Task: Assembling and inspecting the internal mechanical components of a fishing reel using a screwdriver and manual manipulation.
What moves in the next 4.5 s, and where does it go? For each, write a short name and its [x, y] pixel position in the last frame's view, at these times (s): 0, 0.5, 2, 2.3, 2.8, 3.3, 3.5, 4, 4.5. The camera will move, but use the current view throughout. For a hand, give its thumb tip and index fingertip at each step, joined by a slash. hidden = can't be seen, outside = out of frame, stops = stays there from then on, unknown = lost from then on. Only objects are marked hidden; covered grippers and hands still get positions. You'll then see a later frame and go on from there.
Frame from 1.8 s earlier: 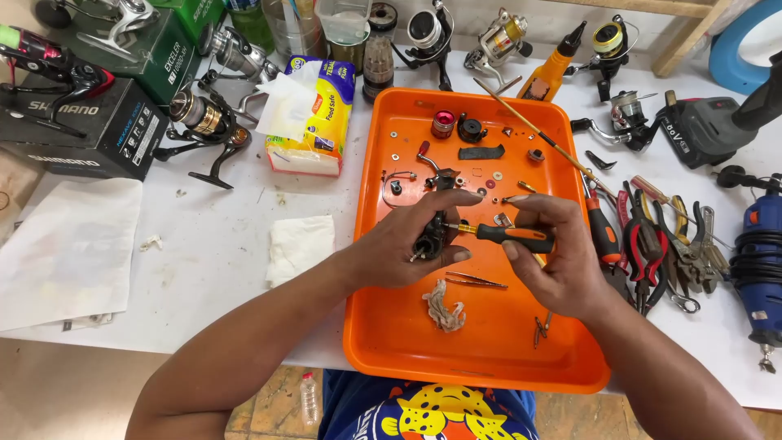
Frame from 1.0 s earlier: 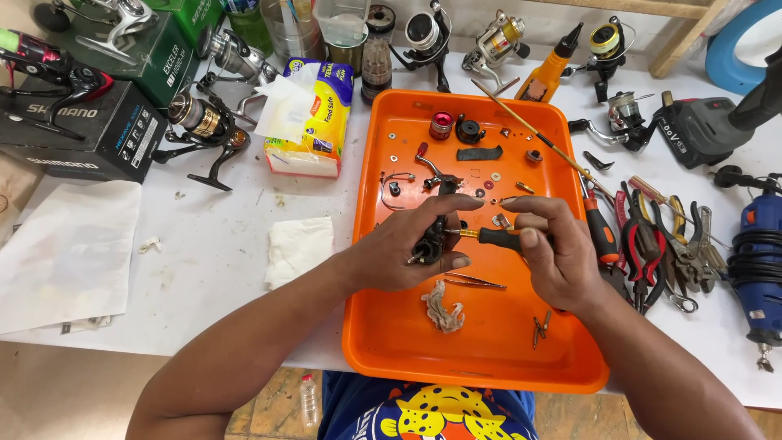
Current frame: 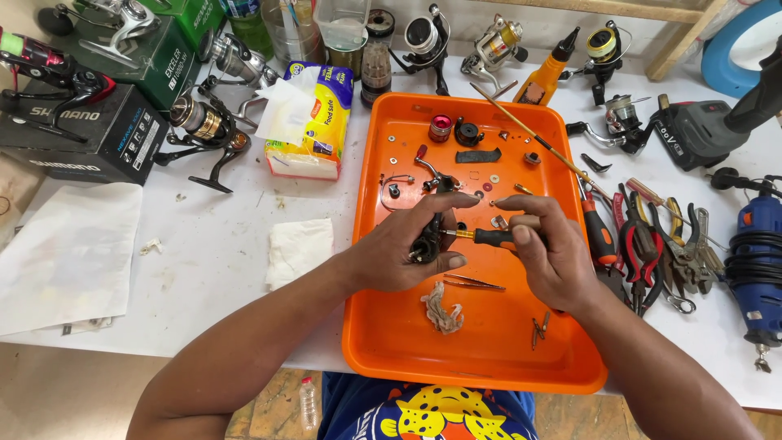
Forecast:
right hand: [526, 228]/[506, 206] [514, 234]/[509, 199] [517, 231]/[504, 207] [509, 239]/[508, 204] [528, 225]/[506, 202] [525, 226]/[507, 199] [501, 240]/[517, 190] [511, 241]/[521, 193] [508, 240]/[511, 200]

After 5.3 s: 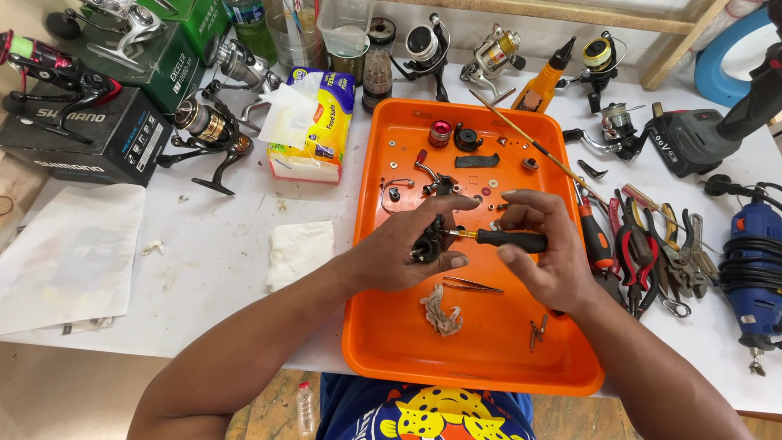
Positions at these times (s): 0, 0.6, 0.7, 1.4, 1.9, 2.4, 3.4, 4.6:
black fishing reel body: [429, 242] [429, 242] [429, 243] [424, 237] [414, 226] [415, 222] [411, 215] [427, 241]
black and orange screwdriver with gold shaft: [497, 238] [496, 237] [496, 239] [496, 234] [499, 231] [501, 230] [502, 221] [490, 259]
left hand: [464, 259]/[473, 198] [463, 257]/[472, 198] [463, 259]/[471, 200] [460, 253]/[463, 193] [455, 231]/[456, 213] [456, 227]/[455, 217] [448, 222]/[443, 219] [460, 263]/[485, 225]
right hand: [504, 248]/[512, 197] [520, 227]/[502, 199] [509, 232]/[505, 198] [495, 239]/[481, 219] [499, 235]/[480, 216] [499, 235]/[481, 219] [493, 228]/[483, 217] [463, 262]/[466, 256]

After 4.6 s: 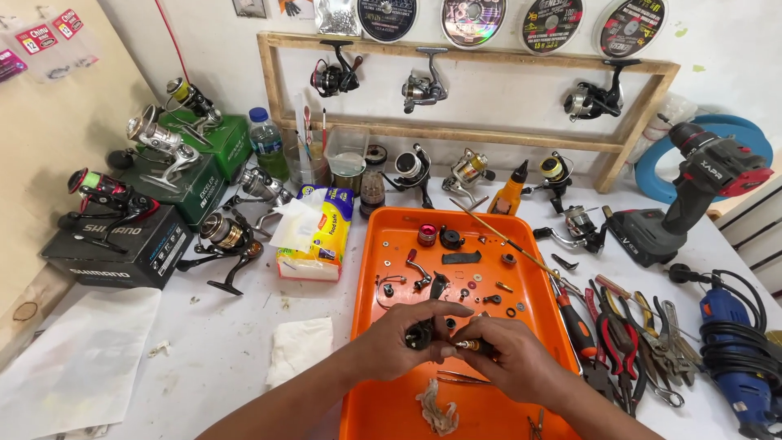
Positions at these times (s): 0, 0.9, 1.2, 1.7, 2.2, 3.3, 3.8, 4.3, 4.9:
black fishing reel body: [420, 331] [377, 274] [375, 268] [356, 262] [362, 267] [373, 293] [374, 288] [373, 284] [396, 307]
black and orange screwdriver with gold shaft: [479, 347] [469, 323] [432, 331] [388, 356] [401, 351] [407, 368] [462, 310] [462, 309] [459, 320]
left hand: [452, 352]/[471, 315] [406, 276]/[409, 255] [403, 270]/[398, 246] [387, 259]/[382, 236] [396, 268]/[388, 241] [343, 283]/[412, 281] [379, 286]/[413, 275] [359, 258]/[410, 256] [428, 323]/[437, 290]
right hand: [454, 351]/[457, 345] [449, 330]/[468, 339] [419, 342]/[418, 330] [378, 366]/[378, 355] [396, 364]/[386, 348] [403, 382]/[392, 364] [452, 322]/[448, 301] [457, 317]/[448, 292] [455, 322]/[445, 304]

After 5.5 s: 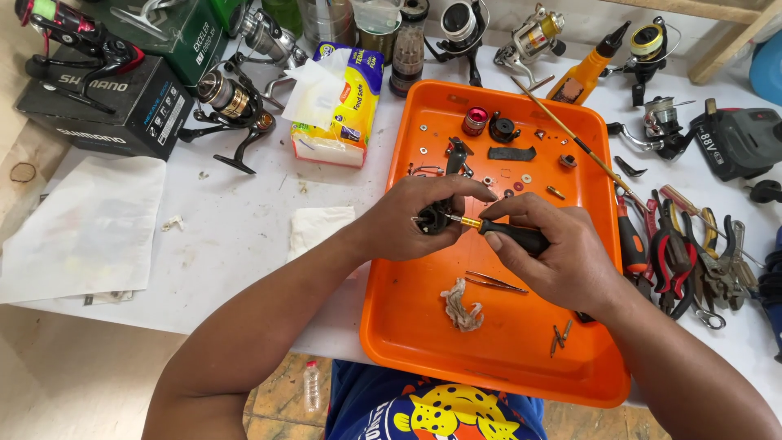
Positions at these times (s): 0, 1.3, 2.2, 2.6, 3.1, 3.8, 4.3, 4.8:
black fishing reel body: [436, 213] [439, 214] [452, 226] [452, 227] [454, 228] [461, 236] [462, 235] [459, 229]
left hand: [463, 223]/[493, 194] [459, 210]/[486, 186] [460, 222]/[494, 193] [460, 222]/[494, 190] [467, 229]/[499, 188] [468, 243]/[506, 193] [468, 237]/[503, 189] [465, 237]/[502, 184]
right hand: [495, 236]/[489, 219] [482, 234]/[483, 206] [481, 235]/[483, 223] [484, 229]/[479, 226] [475, 232]/[471, 217] [478, 233]/[470, 229] [479, 233]/[469, 230] [479, 233]/[476, 226]

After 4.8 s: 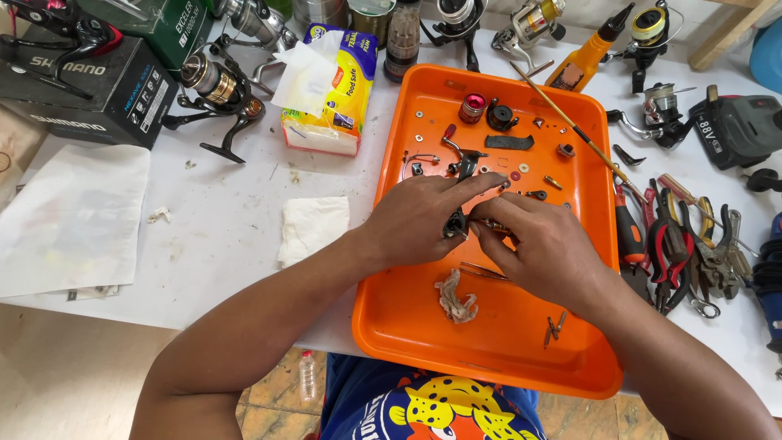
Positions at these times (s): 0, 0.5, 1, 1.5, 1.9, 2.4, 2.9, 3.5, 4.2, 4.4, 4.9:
black fishing reel body: [457, 220] [435, 190] [400, 149] [386, 144] [402, 162] [402, 165] [408, 180] [423, 182] [442, 200] stops
black and orange screwdriver with gold shaft: [497, 227] [514, 222] hidden hidden hidden hidden hidden [490, 240] stops
left hand: [462, 228]/[502, 173] [466, 199]/[470, 175] [442, 156]/[441, 127] [427, 144]/[432, 118] [405, 139]/[443, 127] [395, 132]/[444, 132] [405, 158]/[464, 145] [430, 149]/[465, 160] [435, 153]/[459, 215] [442, 153]/[453, 217] [435, 163]/[445, 221]
right hand: [477, 224]/[474, 217] [486, 222]/[482, 216] [427, 247]/[418, 231] [431, 228]/[427, 216] [431, 250]/[413, 230] [426, 255]/[407, 235] [473, 241]/[452, 239] [473, 249]/[455, 212] [480, 242]/[467, 215] [478, 240]/[466, 219] [476, 247]/[463, 230]

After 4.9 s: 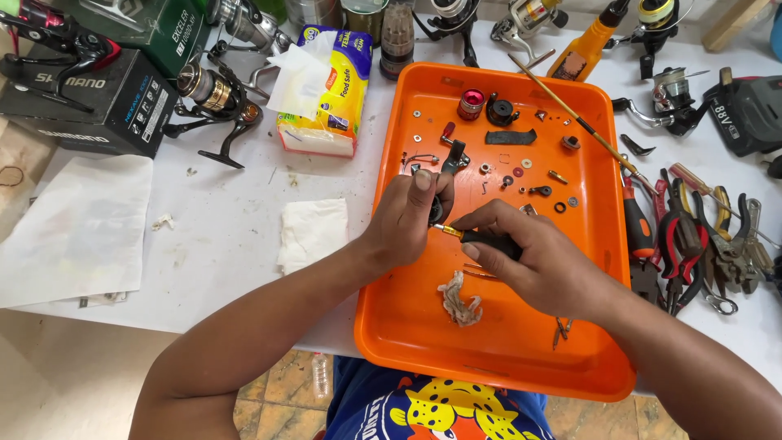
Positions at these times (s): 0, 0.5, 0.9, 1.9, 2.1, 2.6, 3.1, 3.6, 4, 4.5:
left hand: [421, 165]/[437, 223] [419, 162]/[435, 220] [424, 161]/[444, 219] [415, 157]/[439, 214] [413, 156]/[438, 211] [414, 154]/[443, 214] [408, 152]/[442, 212] stops
right hand: [469, 249]/[456, 231] [477, 240]/[459, 238] [478, 244]/[470, 212] [507, 207]/[480, 234] [484, 220]/[473, 222] [477, 242]/[462, 221] [482, 244]/[477, 218] [498, 229]/[493, 191] [498, 238]/[486, 194] [493, 253]/[491, 194]

